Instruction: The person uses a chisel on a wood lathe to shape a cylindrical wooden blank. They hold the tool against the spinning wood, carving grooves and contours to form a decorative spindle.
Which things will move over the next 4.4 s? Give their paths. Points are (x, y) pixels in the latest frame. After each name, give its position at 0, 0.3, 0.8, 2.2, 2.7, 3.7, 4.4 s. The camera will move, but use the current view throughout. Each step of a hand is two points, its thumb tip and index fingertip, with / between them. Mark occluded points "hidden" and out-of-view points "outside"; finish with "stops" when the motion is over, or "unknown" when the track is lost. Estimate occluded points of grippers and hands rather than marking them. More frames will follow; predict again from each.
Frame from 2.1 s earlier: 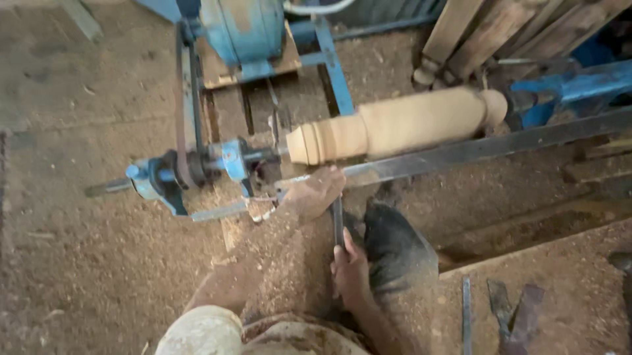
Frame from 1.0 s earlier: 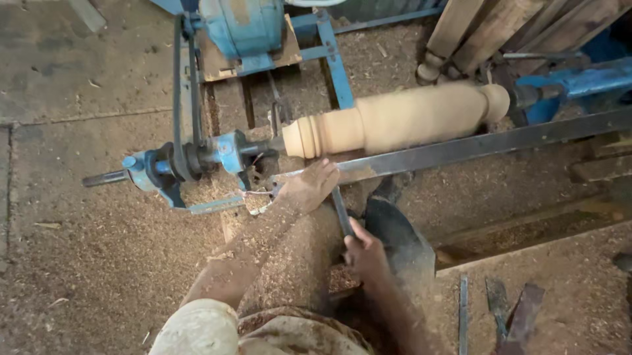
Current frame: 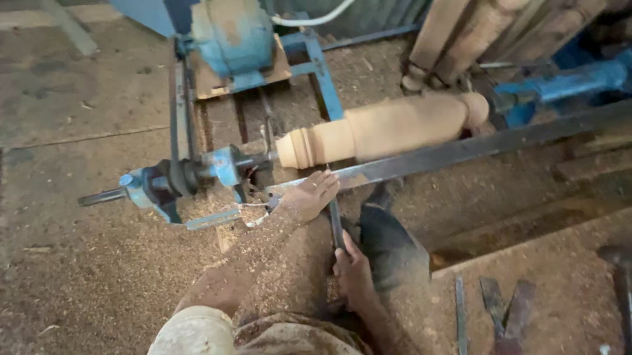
long flat steel turning chisel: (337, 229) (368, 224) (364, 223) (363, 220) (354, 223) (353, 223) (364, 220)
left hand: (327, 196)/(340, 181) (350, 195)/(361, 178) (349, 194)/(362, 178) (346, 191)/(355, 174) (352, 195)/(360, 178) (349, 194)/(359, 179) (346, 193)/(358, 176)
right hand: (339, 252)/(342, 234) (371, 246)/(371, 226) (365, 248)/(365, 230) (366, 244)/(366, 226) (353, 244)/(355, 225) (349, 248)/(355, 231) (365, 243)/(365, 225)

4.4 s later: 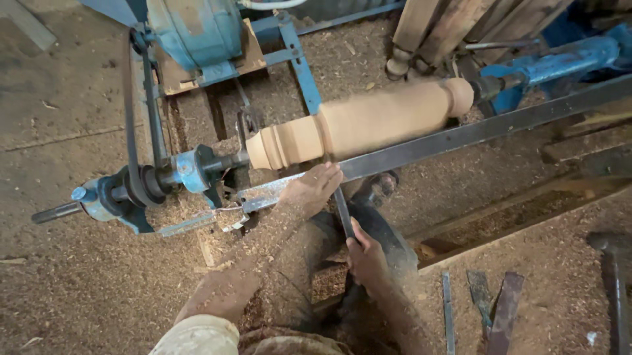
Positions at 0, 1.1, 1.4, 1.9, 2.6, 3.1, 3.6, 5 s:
left hand: (326, 191)/(337, 173) (325, 193)/(336, 174) (327, 195)/(336, 175) (336, 191)/(335, 171) (337, 192)/(334, 170) (328, 184)/(334, 168) (334, 191)/(334, 171) (291, 172)/(315, 165)
right hand: (348, 242)/(348, 222) (368, 237)/(363, 217) (355, 246)/(352, 227) (346, 242)/(344, 222) (336, 240)/(339, 220) (335, 240)/(334, 218) (339, 245)/(339, 223) (363, 238)/(359, 228)

